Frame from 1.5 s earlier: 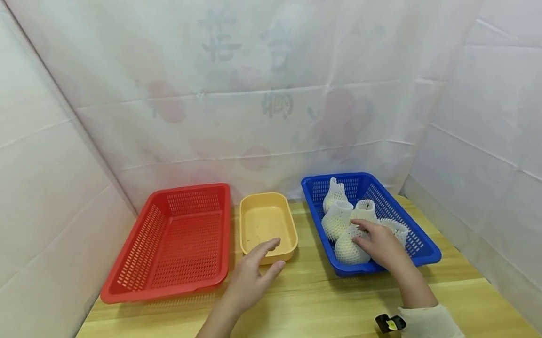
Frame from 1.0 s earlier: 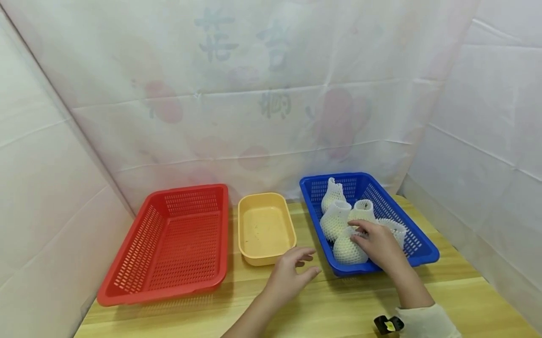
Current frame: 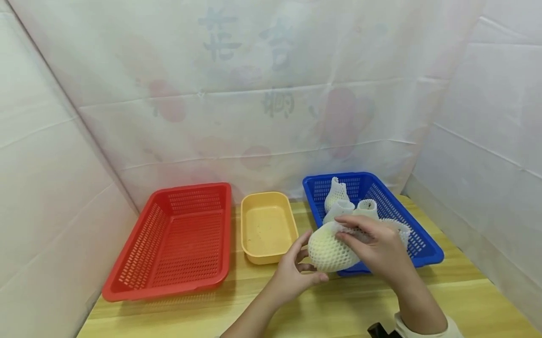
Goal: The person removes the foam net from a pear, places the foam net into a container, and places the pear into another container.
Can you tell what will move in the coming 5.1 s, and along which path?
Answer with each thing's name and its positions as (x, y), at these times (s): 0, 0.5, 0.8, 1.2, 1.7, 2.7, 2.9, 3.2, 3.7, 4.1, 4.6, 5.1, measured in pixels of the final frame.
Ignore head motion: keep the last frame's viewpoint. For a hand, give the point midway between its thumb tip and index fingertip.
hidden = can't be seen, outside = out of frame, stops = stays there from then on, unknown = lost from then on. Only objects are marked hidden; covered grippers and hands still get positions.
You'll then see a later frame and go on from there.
yellow pear: (330, 251) (309, 259) (293, 271) (283, 279) (280, 291) (282, 296) stops
white foam net: (333, 247) (311, 255) (295, 267) (284, 274) (280, 287) (283, 291) (283, 290) (283, 290) (284, 288) (284, 286) stops
left hand: (324, 251) (309, 260) (297, 273) (287, 281) (284, 292) (284, 281) stops
right hand: (342, 233) (312, 241) (294, 252) (289, 271) (281, 281) (284, 285) (285, 284) (288, 285) (288, 281) (290, 285) (292, 288) (290, 282)

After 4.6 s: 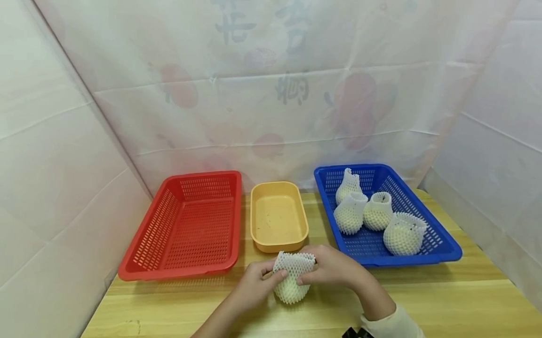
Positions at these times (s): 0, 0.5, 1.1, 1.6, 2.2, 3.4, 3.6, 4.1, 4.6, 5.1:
white foam net: (293, 276) (293, 273) (293, 271) (292, 269) (291, 267) (287, 250) (286, 245) (276, 226) (276, 216) (275, 217)
left hand: (293, 272) (294, 271) (293, 271) (290, 269) (289, 270) (284, 262) (284, 256) (281, 229) (277, 222) (271, 219)
right hand: (300, 278) (298, 273) (298, 271) (296, 269) (298, 274) (295, 253) (296, 244) (288, 230) (299, 212) (295, 212)

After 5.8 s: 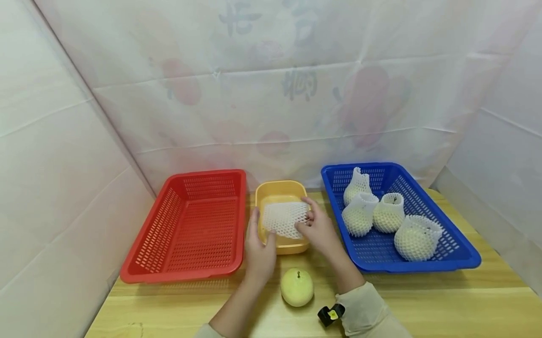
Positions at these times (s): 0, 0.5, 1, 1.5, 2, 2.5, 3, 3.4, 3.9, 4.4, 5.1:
yellow pear: (297, 287) (297, 287) (297, 287) (297, 287) (297, 287) (297, 287) (297, 288) (299, 282) (301, 272) (302, 271) (289, 258)
white foam net: (286, 220) (281, 226) (280, 230) (283, 229) (281, 229) (287, 231) stops
left hand: (269, 221) (291, 242) (291, 246) (290, 247) (291, 246) (293, 245) (301, 245) (303, 242) (303, 251) (305, 252) (286, 235)
right hand: (302, 212) (293, 219) (293, 226) (293, 239) (291, 251) (303, 281) (303, 282) (302, 276) (300, 261) (300, 254) (294, 248)

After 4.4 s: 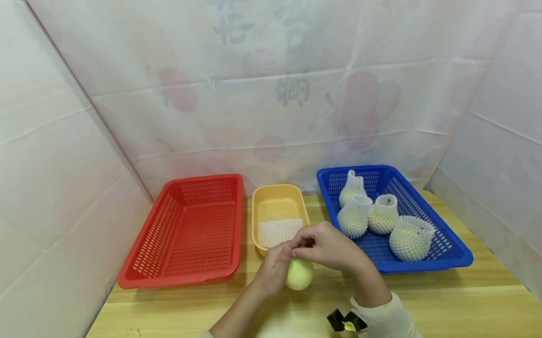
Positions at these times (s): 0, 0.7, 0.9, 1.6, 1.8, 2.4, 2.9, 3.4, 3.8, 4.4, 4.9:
yellow pear: (298, 272) (285, 260) (280, 255) (275, 249) (274, 248) (271, 238) (242, 241) (215, 243) (213, 250) (216, 254) (215, 256)
left hand: (301, 253) (282, 237) (275, 232) (271, 226) (278, 227) (281, 232) (254, 236) (227, 240) (224, 249) (226, 254) (225, 255)
right hand: (295, 256) (289, 250) (288, 248) (277, 247) (277, 245) (276, 240) (248, 244) (222, 244) (217, 254) (219, 262) (220, 264)

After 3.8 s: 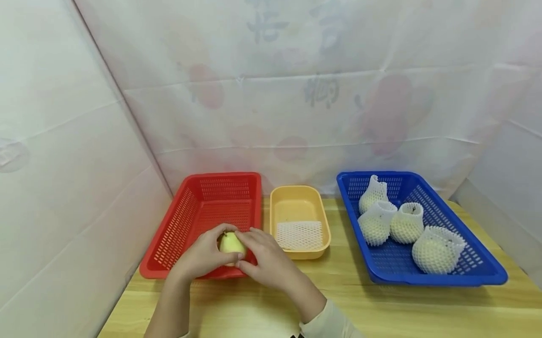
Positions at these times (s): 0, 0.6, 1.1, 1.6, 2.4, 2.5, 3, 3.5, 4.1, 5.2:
yellow pear: (232, 247) (235, 252) (234, 253) (235, 254) (237, 257) stops
yellow pear: (435, 253) (435, 253) (435, 253) (435, 253) (435, 253) (435, 253) (435, 253) (438, 254) (418, 250) (402, 251)
white foam net: (437, 250) (437, 250) (437, 250) (437, 250) (437, 250) (437, 250) (437, 250) (440, 251) (420, 245) (403, 246)
left hand: (243, 247) (244, 252) (243, 254) (244, 254) (246, 252) (247, 249) (270, 237) (343, 265) (378, 283) (377, 283)
right hand: (236, 252) (238, 260) (238, 262) (239, 264) (346, 224) (380, 215) (446, 230) (444, 239) (427, 230) (408, 233)

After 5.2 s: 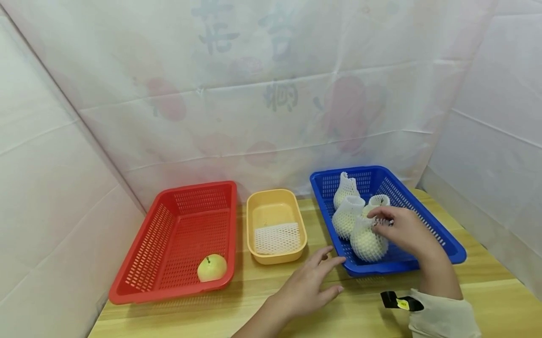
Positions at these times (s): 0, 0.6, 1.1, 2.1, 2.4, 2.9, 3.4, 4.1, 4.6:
yellow pear: (369, 242) (361, 241) (340, 259) (306, 290) (299, 290) stops
white foam net: (369, 238) (361, 236) (340, 256) (306, 285) (299, 286) stops
left hand: (350, 276) (345, 262) (339, 259) (317, 285) (310, 286) (311, 276) (305, 272) stops
right hand: (376, 225) (372, 227) (346, 245) (304, 274) (306, 277) (305, 274) (307, 277) (304, 277) (302, 276)

